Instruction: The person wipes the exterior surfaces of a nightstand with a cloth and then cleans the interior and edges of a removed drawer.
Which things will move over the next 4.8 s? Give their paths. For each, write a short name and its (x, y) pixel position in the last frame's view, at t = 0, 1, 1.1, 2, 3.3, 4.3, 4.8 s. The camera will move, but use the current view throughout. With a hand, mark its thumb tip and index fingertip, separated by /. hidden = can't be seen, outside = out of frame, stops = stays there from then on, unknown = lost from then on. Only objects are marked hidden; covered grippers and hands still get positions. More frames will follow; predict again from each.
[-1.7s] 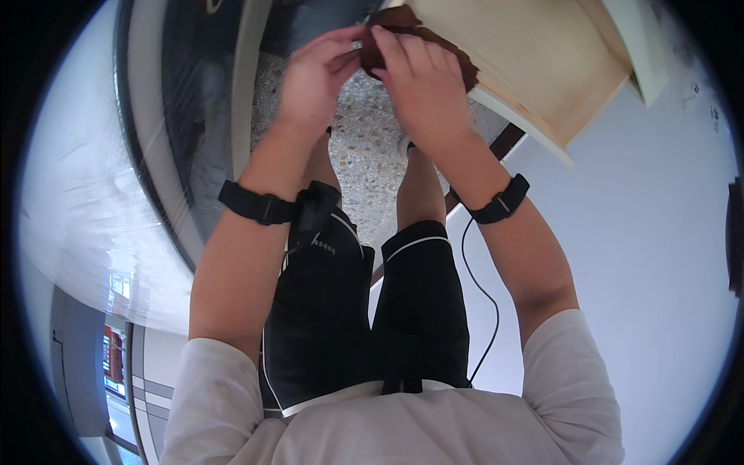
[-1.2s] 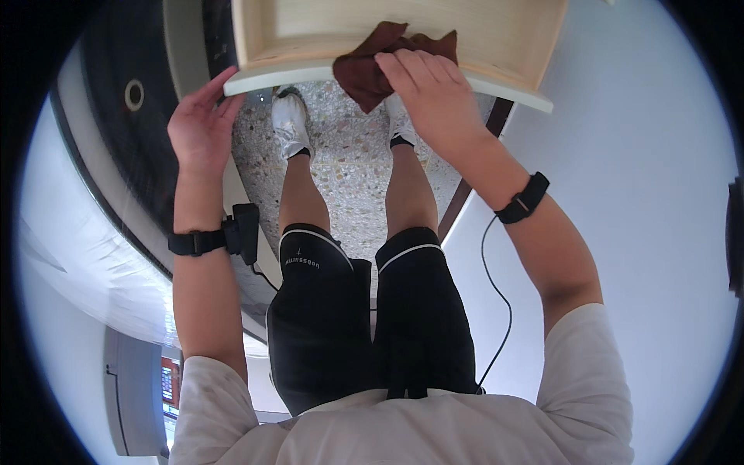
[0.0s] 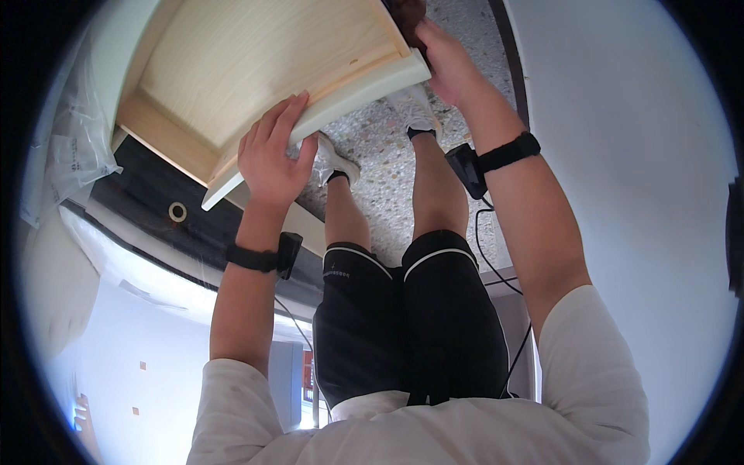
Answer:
brown cleaning cloth: (407, 16) (393, 101) (383, 105) (362, 92) (270, 110) (403, 29) (350, 30)
left hand: (308, 131)/(305, 92) (308, 126)/(302, 89) (308, 126)/(303, 89) (300, 120)/(294, 89) (211, 166)/(218, 154) (200, 155)/(209, 141) (201, 147)/(209, 145)
right hand: (412, 22)/(395, 13) (421, 51)/(382, 36) (409, 55)/(369, 42) (367, 56)/(347, 47) (253, 108)/(247, 99) (427, 7)/outside (364, 13)/(354, 1)

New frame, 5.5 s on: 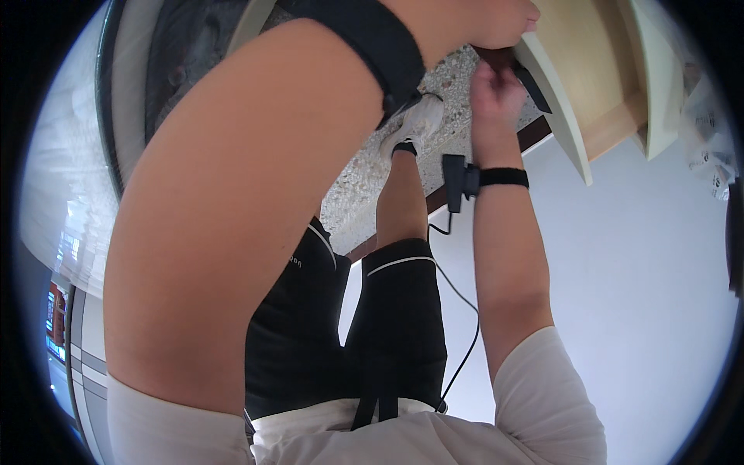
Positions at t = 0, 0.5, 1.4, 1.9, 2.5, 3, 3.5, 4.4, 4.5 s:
brown cleaning cloth: (498, 58) (543, 131) outside outside outside (419, 36) (433, 10) outside outside
left hand: (520, 22)/(506, 21) (518, 23)/(519, 15) outside (440, 5)/(436, 19) outside outside outside outside outside
right hand: (506, 60)/(515, 44) (558, 146)/(559, 129) (489, 74)/(498, 43) (480, 76)/(492, 45) (481, 73)/(493, 44) (478, 71)/(490, 44) (474, 72)/(487, 45) (467, 80)/(484, 46) (467, 79)/(484, 45)

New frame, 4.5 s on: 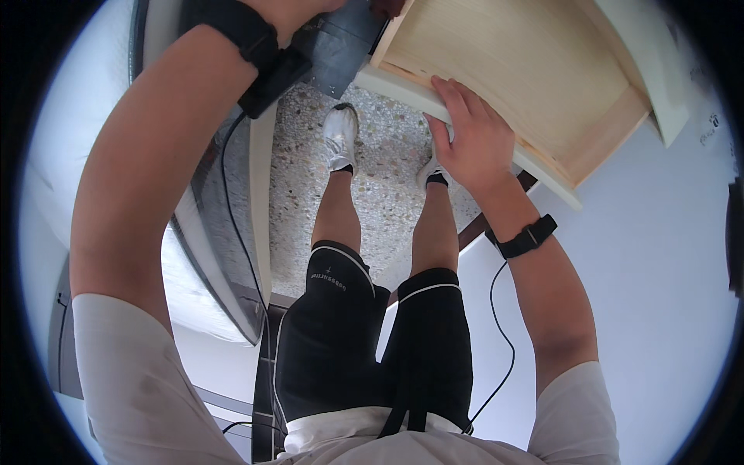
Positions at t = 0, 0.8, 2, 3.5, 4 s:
brown cleaning cloth: (387, 8) (395, 26) outside outside outside
right hand: (435, 119)/(439, 81) (438, 126)/(441, 90) (439, 137)/(440, 94) (454, 136)/(453, 95) (454, 134)/(452, 91)

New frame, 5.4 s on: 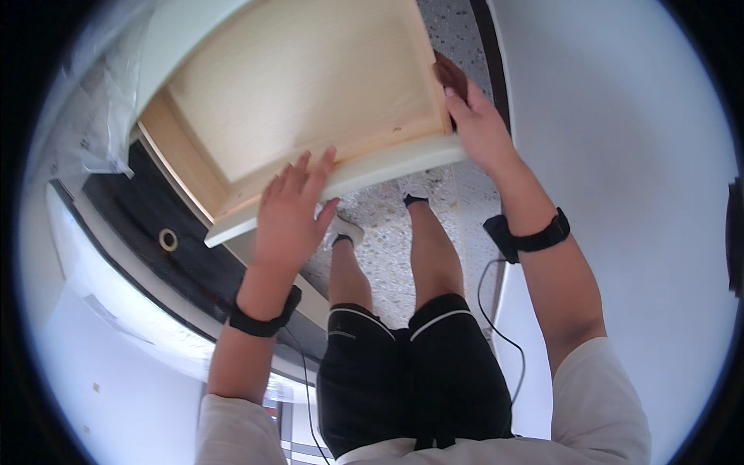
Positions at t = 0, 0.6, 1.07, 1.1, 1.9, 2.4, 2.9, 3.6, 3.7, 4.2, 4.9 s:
brown cleaning cloth: (450, 77) (415, 68) (392, 12) (384, 1) (420, 25) (471, 89) (411, 91) (419, 54) (405, 90) (259, 176) (255, 173)
left hand: (326, 202)/(332, 151) (304, 205)/(327, 156) (303, 210)/(326, 158) (303, 211)/(326, 160) (313, 211)/(332, 159) (323, 201)/(336, 152) (276, 222)/(261, 193) (281, 214)/(261, 186) (276, 212)/(249, 187) (263, 212)/(217, 199) (164, 251)/(137, 239)
right hand: (451, 85)/(446, 71) (433, 120)/(420, 69) (415, 30)/outside (412, 11)/outside outside (468, 87)/(465, 73) (444, 91)/(442, 65) (449, 65)/(451, 54) (423, 113)/(446, 104) (255, 187)/(263, 176) (236, 154)/(241, 164)

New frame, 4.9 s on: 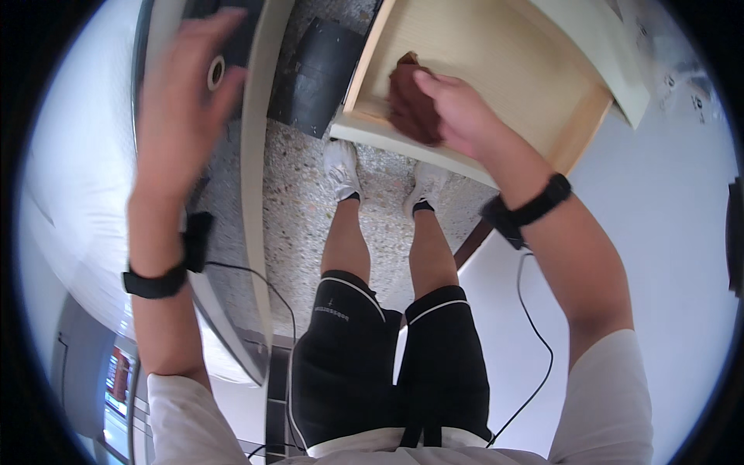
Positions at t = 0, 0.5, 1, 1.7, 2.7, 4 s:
brown cleaning cloth: (413, 100) (404, 20) (398, 31) (414, 33) (409, 66) (570, 58)
left hand: (236, 74)/(243, 12) (184, 31)/outside (187, 33)/outside (176, 42)/outside (183, 34)/outside (187, 30)/outside
right hand: (419, 71)/(399, 79) outside (378, 36)/(380, 25) (410, 61)/(389, 42) (443, 91)/(409, 89) (537, 60)/(552, 41)

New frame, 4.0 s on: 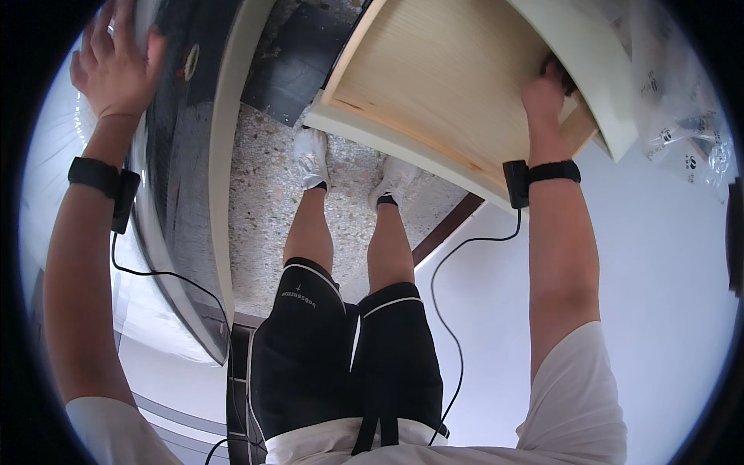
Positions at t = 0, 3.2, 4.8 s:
brown cleaning cloth: (560, 77) (349, 93) (520, 3)
right hand: (526, 73)/(545, 57) (369, 124)/(343, 102) (544, 9)/outside

